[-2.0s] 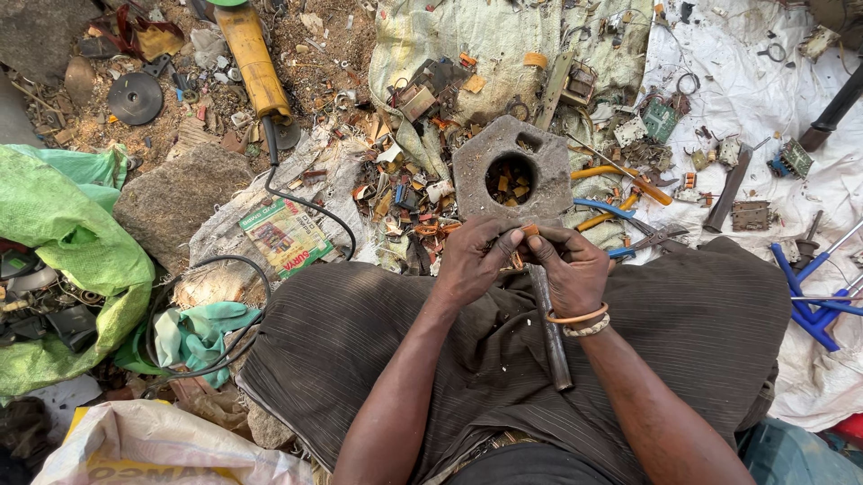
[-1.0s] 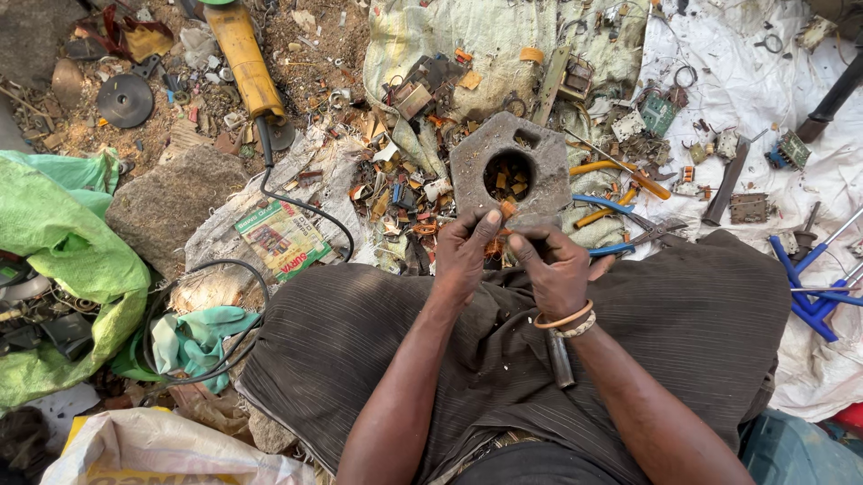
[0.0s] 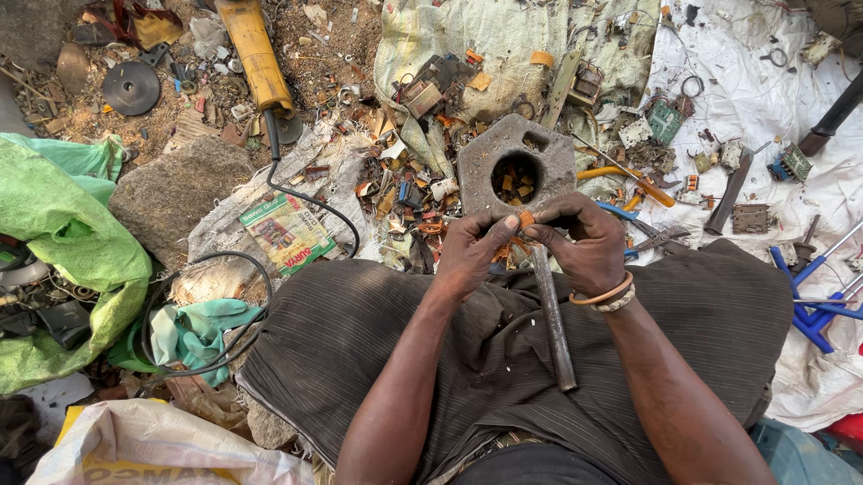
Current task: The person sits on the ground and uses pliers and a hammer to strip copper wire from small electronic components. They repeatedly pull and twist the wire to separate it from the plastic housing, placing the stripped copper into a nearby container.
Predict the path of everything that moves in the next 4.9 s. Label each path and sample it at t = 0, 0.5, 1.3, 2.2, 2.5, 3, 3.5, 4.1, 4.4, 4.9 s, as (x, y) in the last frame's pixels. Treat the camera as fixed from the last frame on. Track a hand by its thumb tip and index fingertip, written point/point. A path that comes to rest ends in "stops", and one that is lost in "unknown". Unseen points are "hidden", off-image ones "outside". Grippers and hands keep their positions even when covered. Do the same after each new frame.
small dark coil bobbin with orange wrapping: (526, 220) (526, 220) (515, 218) (509, 215) (512, 217) (503, 210) (500, 236) (503, 236) (507, 233) (513, 229)
left hand: (512, 223)/(519, 223) (513, 221)/(520, 228) (507, 215)/(512, 221) (500, 213)/(507, 220) (504, 214)/(509, 224) (497, 212)/(500, 212) (508, 230)/(497, 224) (494, 238)/(500, 225) (502, 225)/(495, 219) (511, 223)/(505, 220)
right hand: (531, 231)/(542, 218) (529, 235)/(542, 224) (523, 240)/(537, 226) (513, 232)/(523, 219) (517, 233)/(526, 223) (506, 258)/(512, 241) (506, 242)/(511, 227) (508, 242)/(509, 232) (514, 242)/(516, 226) (519, 237)/(524, 227)

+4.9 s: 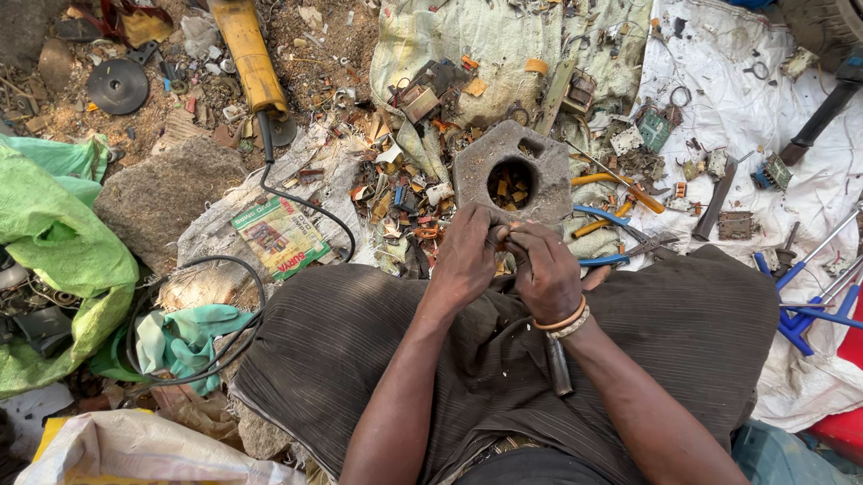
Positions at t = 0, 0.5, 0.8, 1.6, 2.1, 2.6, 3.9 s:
small dark coil bobbin with orange wrapping: (509, 231) (515, 227) (518, 226) (523, 226) (504, 218) (514, 226) (487, 212)
left hand: (508, 226)/(502, 223) (512, 223)/(508, 220) (514, 227)/(516, 212) (517, 223)/(516, 219) (499, 216)/(502, 215) (511, 222)/(513, 214) (488, 217)/(493, 196)
right hand: (515, 239)/(520, 230) (522, 227)/(522, 221) (529, 227)/(528, 222) (531, 228)/(533, 219) (573, 216)/(564, 207) (522, 228)/(520, 227) (540, 214)/(533, 219)

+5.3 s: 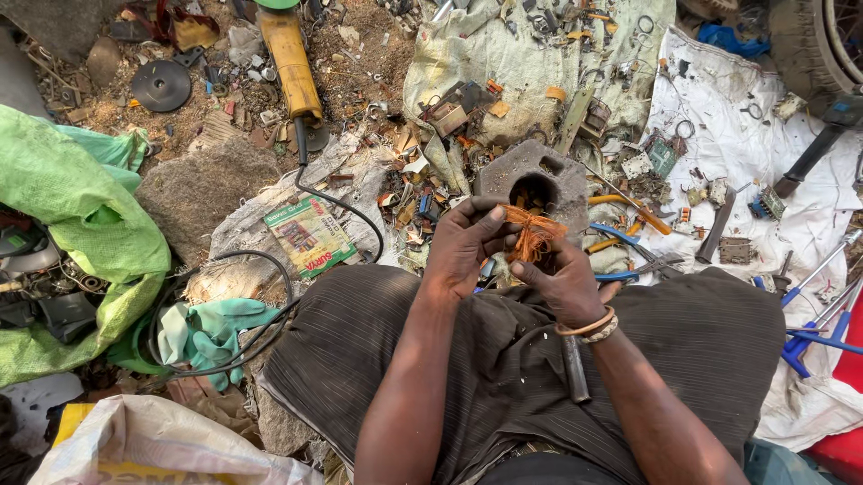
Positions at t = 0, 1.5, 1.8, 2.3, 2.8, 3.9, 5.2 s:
small dark coil bobbin with orange wrapping: (511, 216) hidden (553, 228) (537, 224) (503, 216) (485, 215) (488, 215)
bundle of copper wire: (534, 236) (536, 268) (550, 246) (516, 258) hidden hidden hidden
hammer with a steel handle: (569, 341) (569, 341) (569, 341) (569, 341) (569, 341) (536, 280) (550, 299)
left hand: (498, 210)/(502, 202) (546, 239)/(559, 224) (496, 209)/(498, 197) (537, 221)/(533, 234) (505, 232)/(497, 205) (486, 230)/(481, 201) (489, 231)/(479, 210)
right hand: (515, 269)/(523, 229) (557, 248)/(559, 234) (571, 230)/(580, 225) (550, 229)/(555, 224) (552, 260)/(578, 224) (523, 257)/(534, 218) (541, 274)/(542, 248)

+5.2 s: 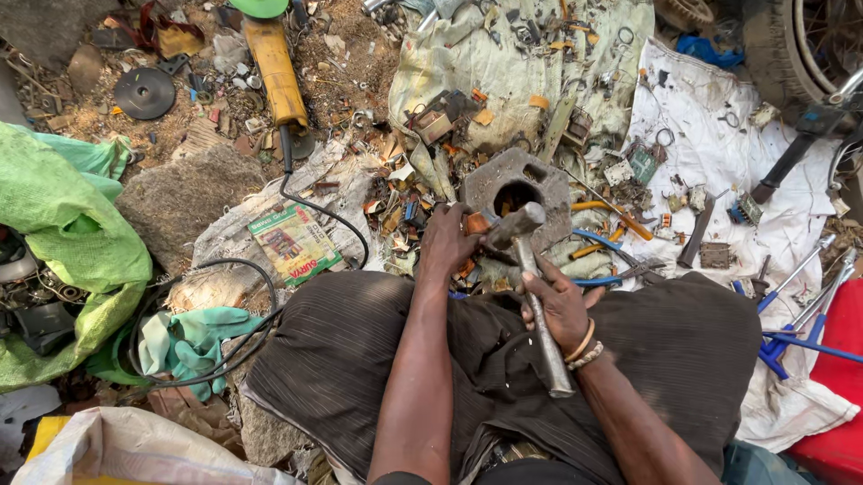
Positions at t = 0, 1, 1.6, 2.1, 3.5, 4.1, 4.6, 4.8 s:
small dark coil bobbin with orange wrapping: (475, 224) (518, 247) (536, 248) (544, 246) (536, 246) (540, 249) (560, 253) (575, 257)
bundle of copper wire: hidden hidden hidden hidden hidden hidden (498, 274) (466, 248)
hammer with a steel handle: (537, 304) (545, 322) stops
left hand: (476, 239)/(466, 218) (522, 243)/(521, 240) (519, 238)/(523, 233) (532, 262)/(521, 254) (516, 232)/(513, 231) (532, 247)/(528, 237) (502, 214)/(505, 220) (437, 187)/(438, 187)
right hand: (528, 280)/(528, 255) (531, 254)/(528, 239) (557, 239)/(555, 237) (551, 238)/(542, 228) (544, 249)/(551, 233) (550, 252)/(555, 240) (555, 249)/(563, 239) (561, 252)/(568, 240)

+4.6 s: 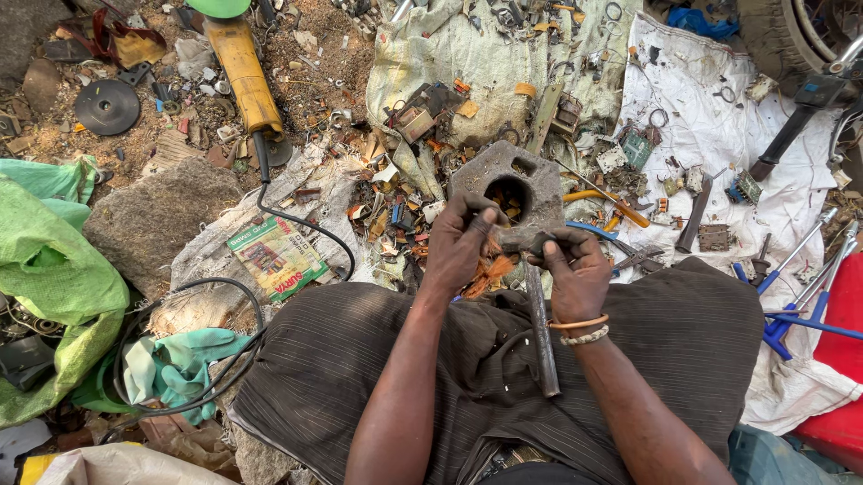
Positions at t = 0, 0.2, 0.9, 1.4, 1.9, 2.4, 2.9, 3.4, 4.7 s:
small dark coil bobbin with orange wrapping: (553, 248) (569, 251) (563, 257) (617, 236) hidden hidden hidden hidden hidden
bundle of copper wire: (488, 275) (453, 249) (459, 261) (461, 262) (464, 263) (486, 247) (514, 228) (517, 249) (507, 246)
left hand: (489, 211)/(493, 216) (419, 186)/(420, 186) (458, 200)/(465, 209) (472, 204)/(465, 210) (440, 188)/(461, 202) (461, 197)/(472, 194) (503, 228)/(507, 227) (511, 245)/(508, 235) (505, 234)/(501, 208)
right hand: (548, 244)/(555, 232) (554, 247)/(561, 234) (571, 249)/(571, 237) (640, 220)/(632, 213) (537, 228)/(544, 205) (498, 261)/(510, 227) (532, 250)/(559, 212) (525, 258)/(522, 239) (529, 269)/(526, 242)

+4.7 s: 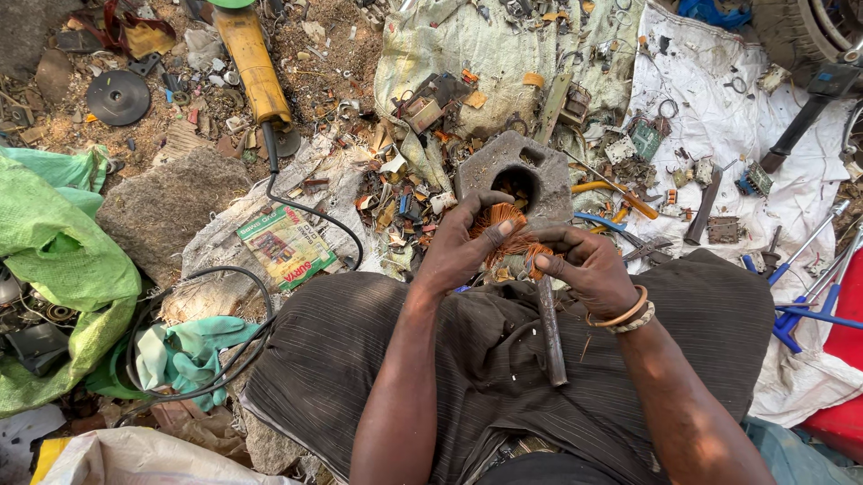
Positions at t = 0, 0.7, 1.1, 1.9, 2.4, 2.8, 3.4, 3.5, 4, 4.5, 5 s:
bundle of copper wire: (516, 238) (520, 247) (533, 236) (521, 228) (524, 237) (530, 236) (524, 240) (516, 235) (531, 232) (527, 244) (498, 266)
left hand: (516, 226)/(511, 201) (527, 251)/(527, 220) (527, 253)/(519, 241) (515, 235)/(509, 234) (519, 228)/(521, 229) (530, 238)/(529, 214) (512, 222)/(523, 212) (538, 243)/(531, 223) (525, 236)/(523, 224) (519, 235)/(513, 231) (498, 229)/(509, 236)
right hand: (538, 262)/(535, 235) (538, 267)/(531, 233) (538, 253)/(548, 221) (538, 250)/(540, 237) (542, 245)/(540, 227) (536, 242)/(537, 233) (554, 233)/(550, 225) (560, 227)/(555, 221) (544, 231)/(543, 222) (536, 237)/(536, 220) (528, 249)/(528, 240)

